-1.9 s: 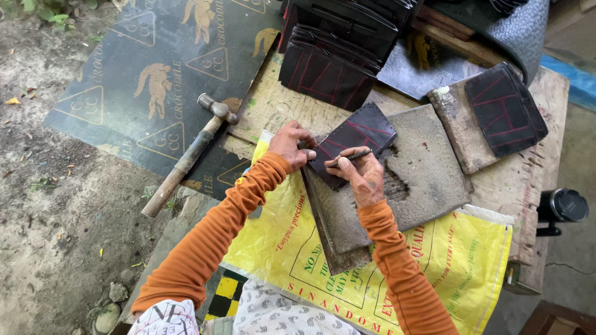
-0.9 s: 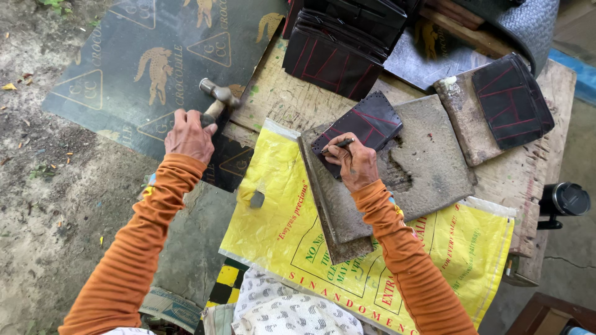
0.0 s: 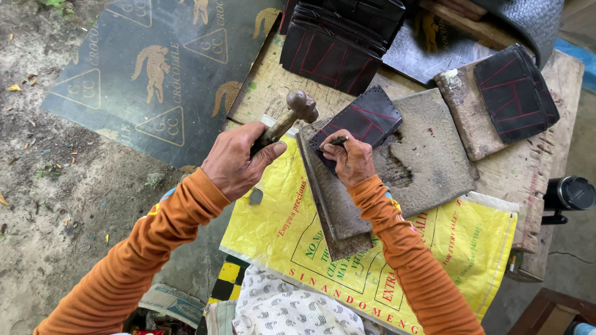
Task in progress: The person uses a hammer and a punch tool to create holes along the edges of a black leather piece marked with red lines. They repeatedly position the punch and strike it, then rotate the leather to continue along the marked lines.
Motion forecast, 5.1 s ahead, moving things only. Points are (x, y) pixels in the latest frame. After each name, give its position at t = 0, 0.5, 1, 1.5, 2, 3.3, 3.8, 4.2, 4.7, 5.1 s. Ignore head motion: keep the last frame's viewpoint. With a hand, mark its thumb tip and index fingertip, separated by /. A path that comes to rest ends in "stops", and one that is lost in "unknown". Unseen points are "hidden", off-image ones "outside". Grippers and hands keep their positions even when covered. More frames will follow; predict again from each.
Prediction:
ball-peen hammer: (272, 135) (279, 140) (281, 144) (312, 97) (290, 142) (308, 120) (298, 147) (292, 144) (287, 133) (305, 135)
metal punch tool: (335, 142) (337, 141) (335, 141) (327, 142) (339, 140) (334, 147) (334, 143) (347, 150) (342, 150) (338, 152)
left hand: (285, 146)/(265, 146) (289, 153)/(267, 151) (289, 158)/(270, 156) (306, 136)/(297, 94) (294, 152)/(278, 147) (315, 139)/(299, 128) (297, 161)/(278, 155) (294, 153)/(276, 150) (289, 145)/(273, 141) (315, 150)/(298, 135)
right hand: (328, 141)/(327, 143) (330, 142)/(331, 143) (328, 139)/(329, 142) (321, 142)/(325, 145) (333, 137)/(335, 143) (328, 145)/(331, 151) (333, 148)/(328, 144) (340, 150)/(340, 152) (337, 150)/(337, 151) (333, 150)/(334, 154)

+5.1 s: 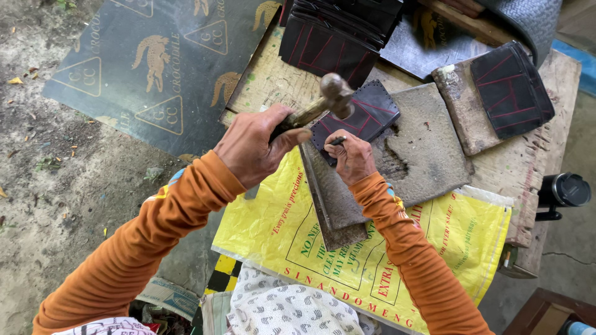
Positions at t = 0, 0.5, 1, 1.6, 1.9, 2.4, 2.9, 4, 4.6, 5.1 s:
ball-peen hammer: (300, 117) (303, 145) (291, 134) (290, 133) (293, 125) (325, 131) (288, 127) (276, 108) (294, 106) (287, 132)
metal punch tool: (334, 142) (336, 147) (347, 142) (343, 140) (339, 141) (336, 141) (331, 131) (335, 136) (330, 137) (330, 137)
left hand: (310, 133)/(294, 120) (304, 154)/(286, 146) (294, 143)/(278, 139) (293, 144)/(277, 140) (298, 134)/(281, 132) (327, 145)/(310, 134) (290, 137)/(274, 133) (277, 119)/(261, 119) (296, 121)/(282, 115) (288, 147)/(269, 140)
right hand: (329, 140)/(331, 144) (338, 142)/(332, 130) (339, 144)/(340, 145) (337, 140)/(336, 143) (334, 139)/(333, 142) (329, 141)/(331, 141) (328, 131)/(325, 132) (327, 134)/(328, 138) stops

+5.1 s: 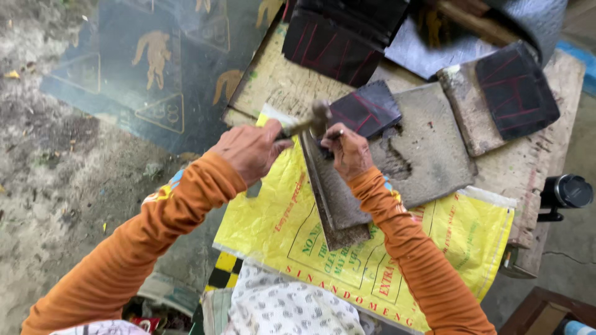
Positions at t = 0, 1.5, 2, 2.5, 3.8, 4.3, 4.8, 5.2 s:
ball-peen hammer: (291, 131) (307, 79) (262, 131) (200, 187) (240, 133) stops
metal punch tool: (333, 137) (336, 142) (352, 130) (332, 144) (371, 183) (401, 174) (385, 161) (382, 164)
black leather piece with red lines: (359, 114) (359, 114) (359, 114) (299, 143) (511, 88) stops
black leather piece with red lines: (331, 50) (331, 50) (331, 50) (331, 50) (296, 94) (334, 75) (352, 115) (354, 123)
left hand: (292, 147)/(272, 139) (316, 103)/(308, 73) (267, 139)/(257, 128) (208, 192)/(201, 175) (290, 103)/(298, 75) (317, 88)/(311, 61) (318, 137)/(313, 119) (322, 137)/(324, 116)
right hand: (327, 136)/(330, 137) (328, 144)/(334, 144) (347, 124)/(347, 132) (320, 163)/(309, 149) (362, 181)/(362, 175) (398, 169)/(389, 167) (389, 157)/(383, 157) (370, 163)/(377, 158)

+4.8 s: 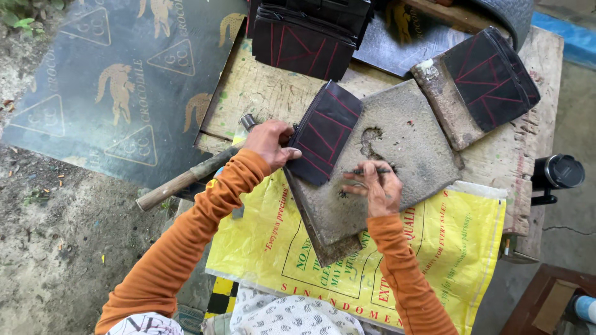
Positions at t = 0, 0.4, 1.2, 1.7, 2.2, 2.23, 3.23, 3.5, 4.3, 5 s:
ball-peen hammer: (202, 170) (202, 170) (202, 170) (202, 170) (202, 170) (202, 170) (202, 170) (202, 170) (209, 166) (204, 208)
metal punch tool: (369, 171) (366, 174) (333, 170) (391, 180) (394, 181) (392, 182) (323, 164) (318, 160) (310, 157) (306, 158)
black leather piece with red lines: (325, 132) (321, 146) (308, 150) (330, 147) (316, 159) stops
left hand: (297, 155)/(289, 137) (301, 154)/(300, 132) (300, 142)/(293, 133) (320, 141)/(311, 114) (285, 139)/(305, 122) (287, 137)/(301, 122) (259, 139)/(255, 130) (280, 169)/(274, 161) (242, 165)/(226, 146) (264, 177)/(246, 170)
right hand: (371, 167)/(366, 166) (352, 176)/(360, 169) (328, 166)/(328, 166) (391, 173)/(389, 172) (398, 176)/(396, 176) (394, 176)/(392, 177) (319, 163)/(318, 162) (311, 160)/(312, 158) (306, 158)/(304, 158) (296, 157)/(300, 159)

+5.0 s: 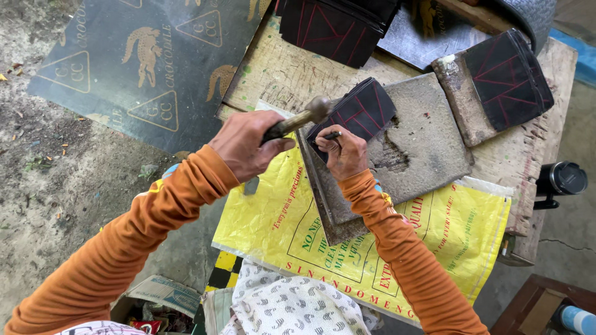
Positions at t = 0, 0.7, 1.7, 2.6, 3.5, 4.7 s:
ball-peen hammer: (281, 129) (317, 123) (288, 123) (309, 118) (300, 123) (300, 134)
metal punch tool: (329, 137) (325, 135) (335, 135) (332, 138) (340, 141) (341, 140)
left hand: (295, 144)/(278, 136) (314, 138)/(297, 129) (289, 136)/(271, 131) (316, 132)/(298, 121) (299, 139)/(277, 132) (296, 146)/(276, 142)
right hand: (320, 134)/(322, 137) (324, 137)/(321, 134) (330, 136)/(330, 138) (326, 136)/(327, 140) (334, 140)/(335, 143) (334, 139)/(337, 143)

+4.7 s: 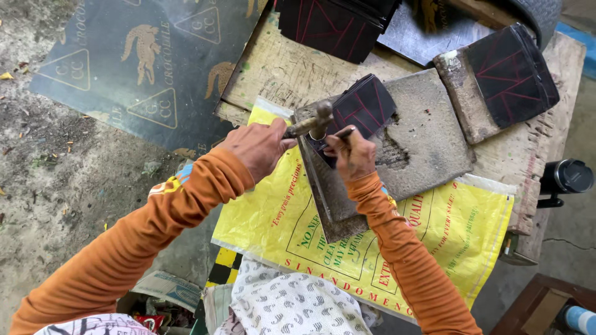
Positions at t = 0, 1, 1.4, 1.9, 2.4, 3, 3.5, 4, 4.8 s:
ball-peen hammer: (296, 130) (320, 125) (322, 114) (315, 130) (281, 132) (287, 112) (312, 125) (309, 111) (298, 119)
metal punch tool: (339, 136) (338, 143) (337, 143) (333, 142) (342, 129) (333, 131) (325, 137) (331, 131) (336, 133)
left hand: (292, 142)/(272, 139) (318, 143)/(298, 133) (315, 135)/(297, 127) (313, 147)/(296, 133) (279, 144)/(263, 137) (288, 126)/(269, 123) (314, 137)/(292, 128) (310, 129)/(287, 119) (299, 137)/(279, 128)
right hand: (332, 135)/(335, 139) (333, 142)/(333, 146) (337, 145)/(334, 145) (334, 139)/(332, 140) (336, 126)/(335, 127) (329, 131)/(329, 132) (325, 132)/(321, 130) (328, 129)/(325, 135) (332, 134)/(333, 135)

